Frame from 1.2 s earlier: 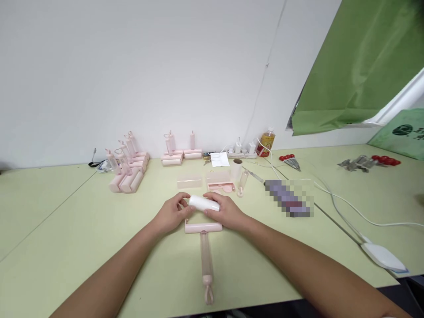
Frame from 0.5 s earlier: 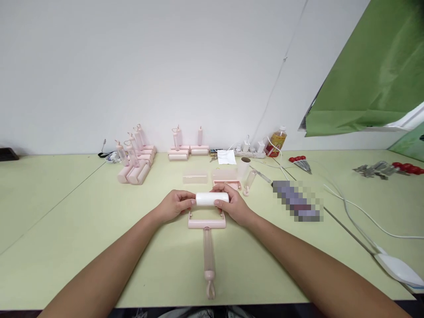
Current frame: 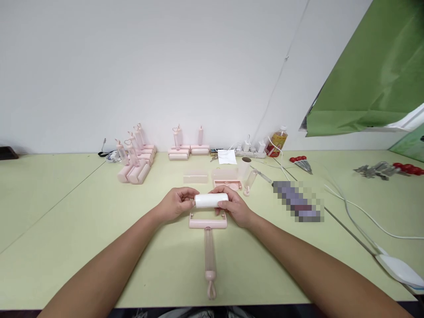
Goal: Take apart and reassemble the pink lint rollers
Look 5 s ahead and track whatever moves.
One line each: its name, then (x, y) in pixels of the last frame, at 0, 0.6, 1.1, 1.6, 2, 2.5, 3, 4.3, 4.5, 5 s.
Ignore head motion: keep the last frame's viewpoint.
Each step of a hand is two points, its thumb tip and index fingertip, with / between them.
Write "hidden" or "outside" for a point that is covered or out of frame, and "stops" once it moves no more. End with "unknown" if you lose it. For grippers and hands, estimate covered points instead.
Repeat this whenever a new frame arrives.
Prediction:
white adhesive roll: (211, 201) (214, 193) (207, 193) (206, 195) (194, 182) (171, 175) (175, 175) (178, 172) stops
round pink end cap: (194, 201) (193, 200) (191, 200) (191, 201) (191, 201) (191, 201) (191, 201) (189, 192) stops
round pink end cap: hidden hidden (221, 199) (219, 203) (216, 201) (209, 202) hidden (203, 194) stops
pink roller frame: (208, 223) (208, 223) (208, 223) (208, 223) (208, 223) (208, 223) (202, 225) (212, 218) (221, 199) (223, 220)
translucent pink handle tube: (210, 251) (210, 251) (210, 251) (210, 251) (210, 251) (210, 251) (210, 251) (214, 249) (207, 218) (204, 219)
left hand: (196, 204)/(199, 197) (192, 204)/(194, 197) (195, 194)/(196, 192) (194, 193)/(195, 195) (183, 182)/(182, 184) (167, 173)/(165, 173) (173, 180)/(174, 168) (188, 188)/(188, 190) (215, 226)/(211, 212) (214, 222)/(219, 216)
right hand: (217, 204)/(213, 194) (219, 192)/(218, 187) (221, 199)/(212, 189) (216, 203)/(212, 192) (217, 203)/(215, 192) (215, 205)/(209, 201) (194, 226)/(188, 209) (211, 219)/(214, 222) (217, 205)/(227, 210) (217, 216)/(213, 211)

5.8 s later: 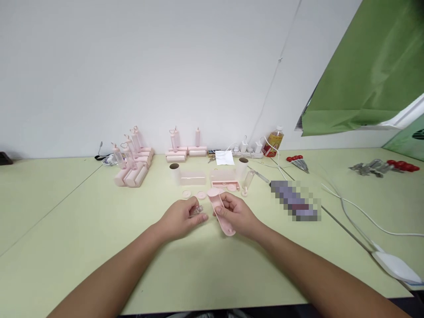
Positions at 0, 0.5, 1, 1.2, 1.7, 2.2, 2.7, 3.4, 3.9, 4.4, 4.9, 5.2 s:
pink roller frame: (221, 212) (194, 183) stops
translucent pink handle tube: (197, 209) (169, 186) (168, 182) (169, 184) (175, 186) (189, 195) (198, 204) (199, 209) (200, 213) (195, 212) (183, 227) (186, 222)
pink handle plug with loop: hidden hidden hidden hidden hidden (204, 208) (208, 199) (205, 209) (206, 209) (203, 209) (209, 208) (207, 212)
left hand: (206, 215)/(194, 215) (174, 187)/(167, 192) (172, 183)/(168, 185) (175, 184)/(170, 186) (180, 186)/(176, 188) (183, 183)/(181, 188) (203, 208)/(204, 207) (206, 214)/(204, 217) (210, 214)/(211, 216) (204, 215)/(203, 216) (193, 212)/(193, 206) (197, 208)/(197, 207)
right hand: (215, 208)/(216, 207) (198, 183)/(200, 185) (202, 190)/(197, 186) (197, 187)/(197, 185) (184, 218)/(183, 207) (197, 209)/(195, 201) (209, 193)/(203, 199) (204, 200)/(212, 214) (207, 203)/(216, 217) (204, 205)/(210, 214) (208, 210)/(212, 214) (208, 209)/(212, 213)

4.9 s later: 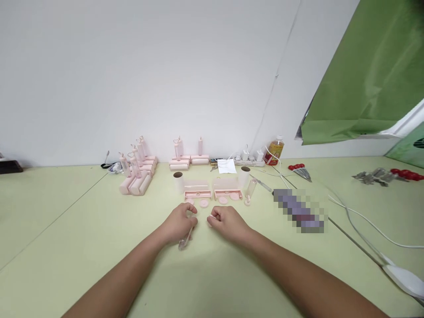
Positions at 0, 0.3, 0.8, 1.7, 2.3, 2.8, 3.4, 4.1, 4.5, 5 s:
translucent pink handle tube: (186, 237) (189, 231) (208, 232) (205, 223) (202, 209) (199, 204) (199, 204) (197, 204) (201, 204) (201, 213)
pink handle plug with loop: (212, 216) (210, 221) (211, 219) (214, 212) (213, 212) (205, 223) (175, 197) (179, 194) stops
left hand: (196, 220)/(196, 214) (201, 217)/(200, 215) (199, 231)/(202, 224) (200, 226)/(203, 223) (202, 218)/(195, 219) (204, 225)/(201, 221) (177, 200)/(174, 201) (204, 210)/(199, 197) (194, 213)/(197, 206) (190, 218)/(190, 216)
right hand: (211, 218)/(215, 223) (211, 218)/(216, 222) (209, 222)/(211, 222) (213, 215)/(214, 215) (213, 216)/(213, 216) (208, 227)/(208, 229) (205, 230)/(199, 222) (206, 230)/(198, 222) (204, 233)/(197, 226) (209, 213)/(206, 210)

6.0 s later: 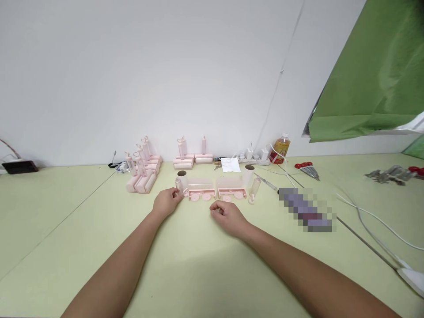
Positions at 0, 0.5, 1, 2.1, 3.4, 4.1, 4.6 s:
left hand: (183, 194)/(179, 198) (191, 200)/(189, 205) (216, 214)/(214, 196) (219, 210)/(208, 195) (207, 208)/(205, 199) (190, 189)/(179, 185) (187, 192)/(179, 186)
right hand: (214, 211)/(211, 214) (229, 192)/(225, 192) (220, 202)/(219, 189) (219, 208)/(224, 198) (232, 199)/(231, 187) (247, 194)/(255, 185) (246, 188)/(253, 184)

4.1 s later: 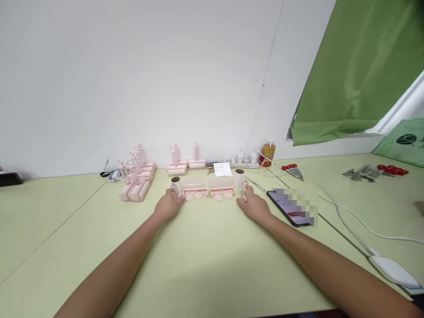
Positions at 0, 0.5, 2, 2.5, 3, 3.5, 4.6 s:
pink lint roller with clear handle: (176, 164) (176, 164) (177, 162) (171, 149) (199, 196) (200, 207) (186, 200)
translucent roller cover: hidden hidden hidden (174, 155) (210, 204) (214, 211) (224, 200)
white adhesive roll: hidden hidden hidden hidden (209, 205) (213, 212) (195, 206)
left hand: (184, 196)/(173, 192) (181, 199)/(173, 193) (180, 159)/(174, 161) (173, 140)/(168, 142) (189, 181)/(187, 189) (203, 210)/(206, 204) (189, 199)/(190, 199)
right hand: (239, 197)/(246, 188) (237, 191)/(244, 188) (241, 204)/(239, 203) (241, 200)/(239, 200) (208, 217)/(202, 203) (215, 220)/(207, 202) (231, 203)/(227, 192)

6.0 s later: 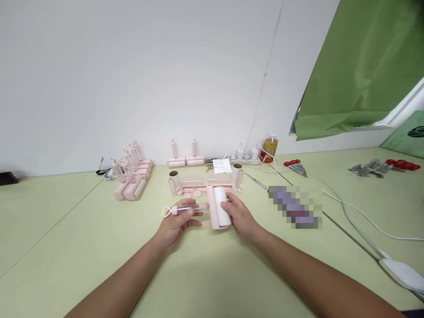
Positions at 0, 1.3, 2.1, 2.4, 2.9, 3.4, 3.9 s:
pink lint roller with clear handle: (210, 207) (214, 210) (217, 219) (215, 240) (216, 248) (210, 241) (211, 248)
white adhesive roll: (223, 207) (226, 207) (227, 212) (220, 228) (215, 230) (210, 221) (211, 217)
left hand: (194, 210)/(194, 202) (191, 219)/(188, 222) (203, 230)/(203, 217) (204, 223)/(203, 216) (206, 233)/(199, 226) (203, 225)/(192, 219) (199, 232)/(196, 221)
right hand: (220, 202)/(217, 196) (223, 211)/(213, 203) (224, 221)/(212, 204) (218, 235)/(208, 225) (211, 237)/(205, 220) (206, 227)/(202, 226) (209, 220)/(206, 214)

